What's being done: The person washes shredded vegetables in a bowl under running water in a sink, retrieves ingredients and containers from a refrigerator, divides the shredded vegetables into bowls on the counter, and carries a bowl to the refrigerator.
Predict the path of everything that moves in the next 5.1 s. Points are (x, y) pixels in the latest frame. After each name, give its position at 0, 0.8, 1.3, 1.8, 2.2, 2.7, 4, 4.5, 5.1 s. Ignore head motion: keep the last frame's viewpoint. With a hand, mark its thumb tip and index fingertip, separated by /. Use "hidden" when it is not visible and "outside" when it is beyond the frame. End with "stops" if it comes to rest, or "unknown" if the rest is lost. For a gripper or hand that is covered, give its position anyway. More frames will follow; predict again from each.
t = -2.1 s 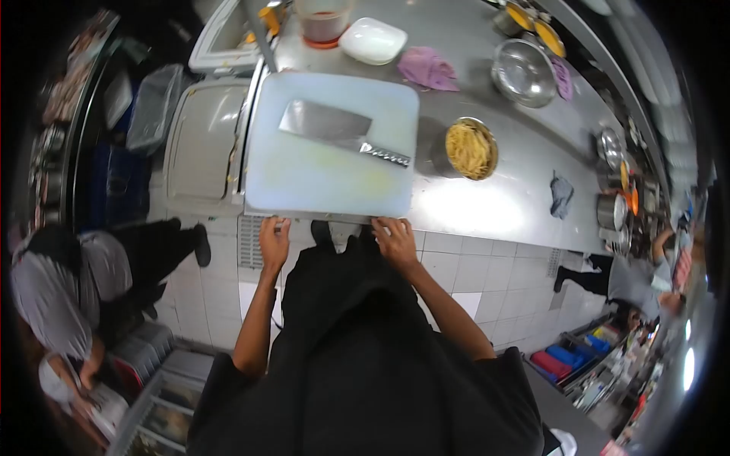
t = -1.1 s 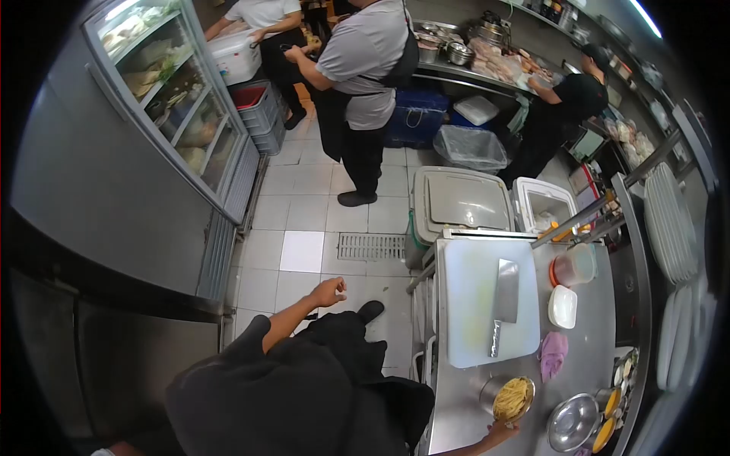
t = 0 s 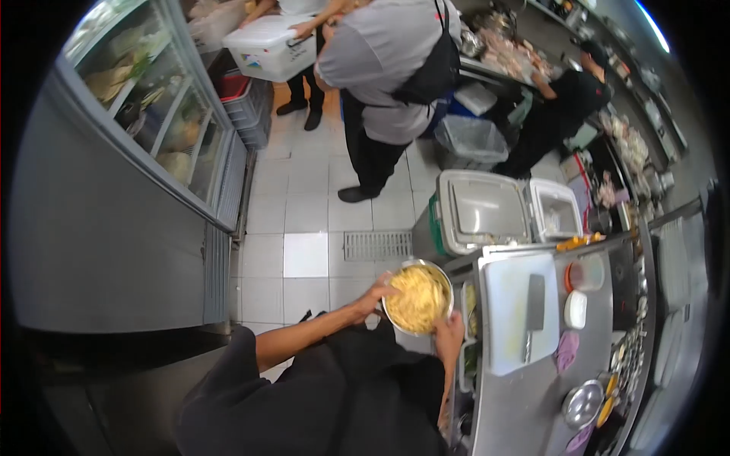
steel bowl of shredded yellow vegetables: (417, 298) (416, 216) (430, 190) (432, 130) (444, 106) (503, 110) (603, 154) (612, 148) (602, 116)
left hand: (397, 288)/(391, 273) (391, 216)/(392, 210) (418, 180)/(411, 182) (421, 121)/(415, 122) (434, 97)/(434, 101) (501, 101)/(495, 103) (603, 148)/(595, 147) (610, 142)/(605, 142) (598, 101)/(596, 105)
right hand: (436, 315)/(441, 311) (421, 240)/(411, 235) (472, 186)/(475, 183) (464, 204)/(488, 208) (455, 202)/(465, 217) (482, 193)/(479, 201) (605, 187)/(604, 189) (617, 154)/(616, 155) (606, 122)/(604, 120)

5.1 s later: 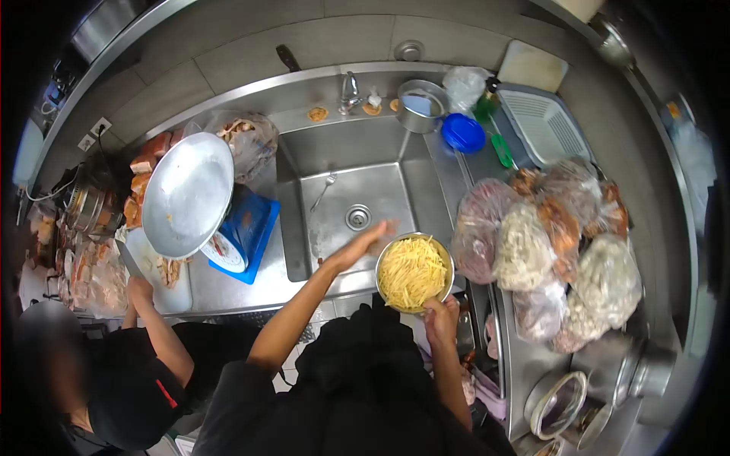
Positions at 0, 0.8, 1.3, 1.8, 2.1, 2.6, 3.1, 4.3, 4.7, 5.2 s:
steel bowl of shredded yellow vegetables: (414, 272) (392, 181) (356, 137) (364, 137) (360, 141) (354, 149) stops
left hand: (385, 221)/(396, 221) (374, 119)/(372, 107) (355, 109)/(347, 116) (364, 145)/(362, 128) (373, 137)/(367, 126) (367, 139)/(360, 134) (366, 158)/(357, 134) (370, 150)/(364, 133) (370, 156)/(377, 138) (365, 132)/(368, 124)
right hand: (426, 300)/(430, 284) (410, 192)/(413, 192) (368, 144)/(370, 144) (375, 147)/(379, 148) (374, 151)/(377, 151) (370, 156)/(374, 155) stops

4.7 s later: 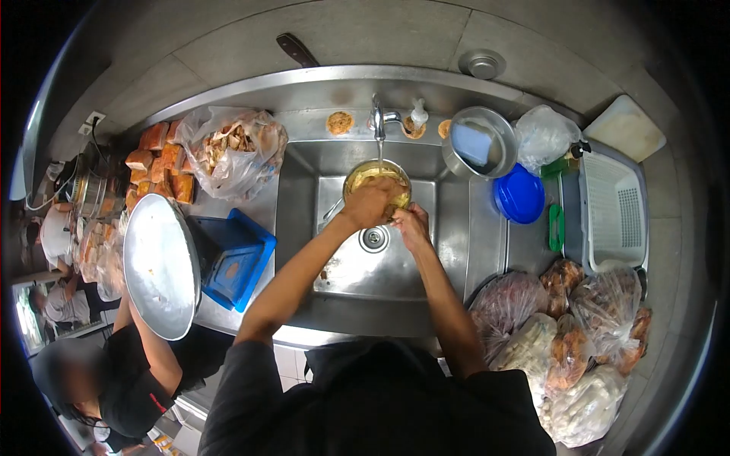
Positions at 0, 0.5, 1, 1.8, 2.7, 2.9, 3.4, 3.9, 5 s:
steel bowl of shredded yellow vegetables: (378, 190) (382, 192) (379, 183) (384, 184) (379, 180) (379, 185) (379, 195) (380, 205) (379, 196)
left hand: (391, 211)/(406, 188) (392, 176)/(398, 164) (385, 182)/(386, 174) (395, 205)/(400, 194) (354, 131)/(360, 136) (367, 131)/(371, 145) (375, 155)/(383, 160) (381, 141)/(387, 149) (383, 217)/(382, 201)

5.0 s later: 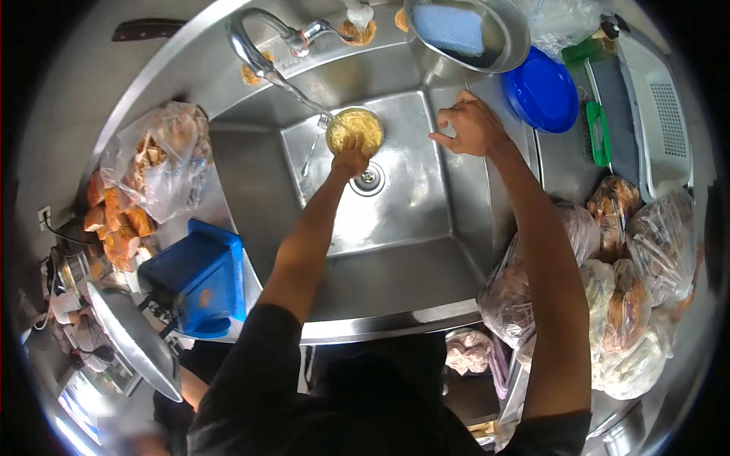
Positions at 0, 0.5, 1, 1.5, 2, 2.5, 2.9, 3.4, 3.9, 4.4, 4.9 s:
left hand: (368, 151)/(362, 132) (361, 148)/(362, 126) (358, 142)/(360, 134) (363, 144)/(358, 130) (368, 145)/(359, 113) (361, 133)/(354, 126) (359, 136)/(359, 112) (352, 122)/(354, 124) (358, 125)/(357, 128) (338, 156)/(341, 155) (289, 82)/(301, 78)

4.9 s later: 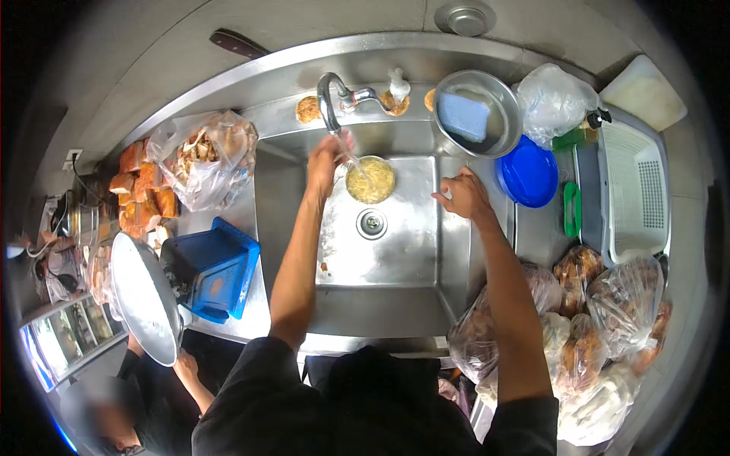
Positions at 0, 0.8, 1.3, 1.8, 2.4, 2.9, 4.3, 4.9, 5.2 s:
steel bowl of shredded yellow vegetables: (371, 180) (374, 180) (368, 183) (370, 186) (390, 211) (394, 229) (400, 245) (404, 237) (403, 232)
left hand: (337, 133)/(345, 131) (343, 155)/(350, 154) (333, 227)/(336, 226) (328, 191)/(328, 193) (389, 190)/(383, 172) (404, 235)/(391, 197) unknown
right hand: (438, 196)/(448, 191) (397, 182)/(403, 179) (391, 185)/(395, 184) (388, 191)/(393, 187) (406, 221)/(411, 213) (406, 233)/(415, 232) (412, 247)/(420, 244) (408, 236)/(422, 228) (400, 234)/(417, 225)

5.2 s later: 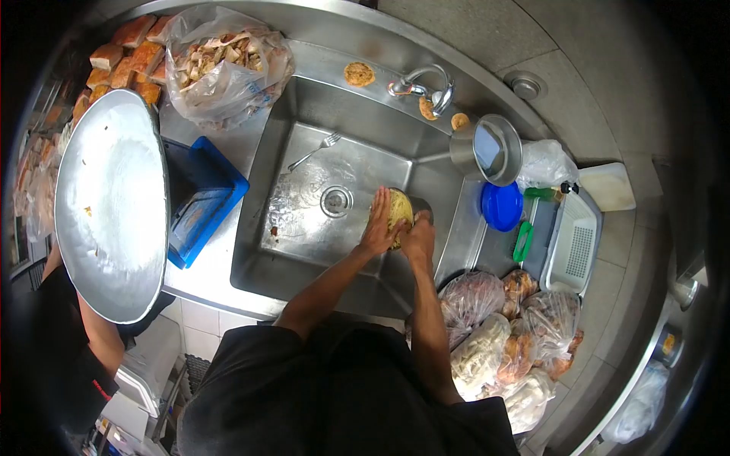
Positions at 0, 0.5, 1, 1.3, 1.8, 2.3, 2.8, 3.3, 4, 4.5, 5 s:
steel bowl of shredded yellow vegetables: (401, 218) (401, 215) (381, 216) (358, 225) (328, 255) (336, 254) (343, 218) (334, 207) (287, 305) (225, 426) (192, 442)
left hand: (405, 218)/(386, 187) (405, 216)/(385, 184) (381, 205)/(384, 187) (338, 224)/(319, 191) (296, 251)/(294, 230) (306, 263)/(300, 232) (313, 218)/(299, 191) (330, 213)/(290, 184) (259, 297)/(265, 280) (229, 427)/(221, 411) (203, 443)/(201, 434)
right hand: (403, 218)/(418, 215) (406, 216)/(418, 213) (392, 236)/(396, 231) (383, 247)/(387, 237) (309, 284)/(305, 247) (310, 282)/(307, 241) (342, 214)/(352, 183) (322, 211)/(345, 172) (275, 333)/(278, 324) (218, 441)/(212, 435) (186, 450)/(183, 451)

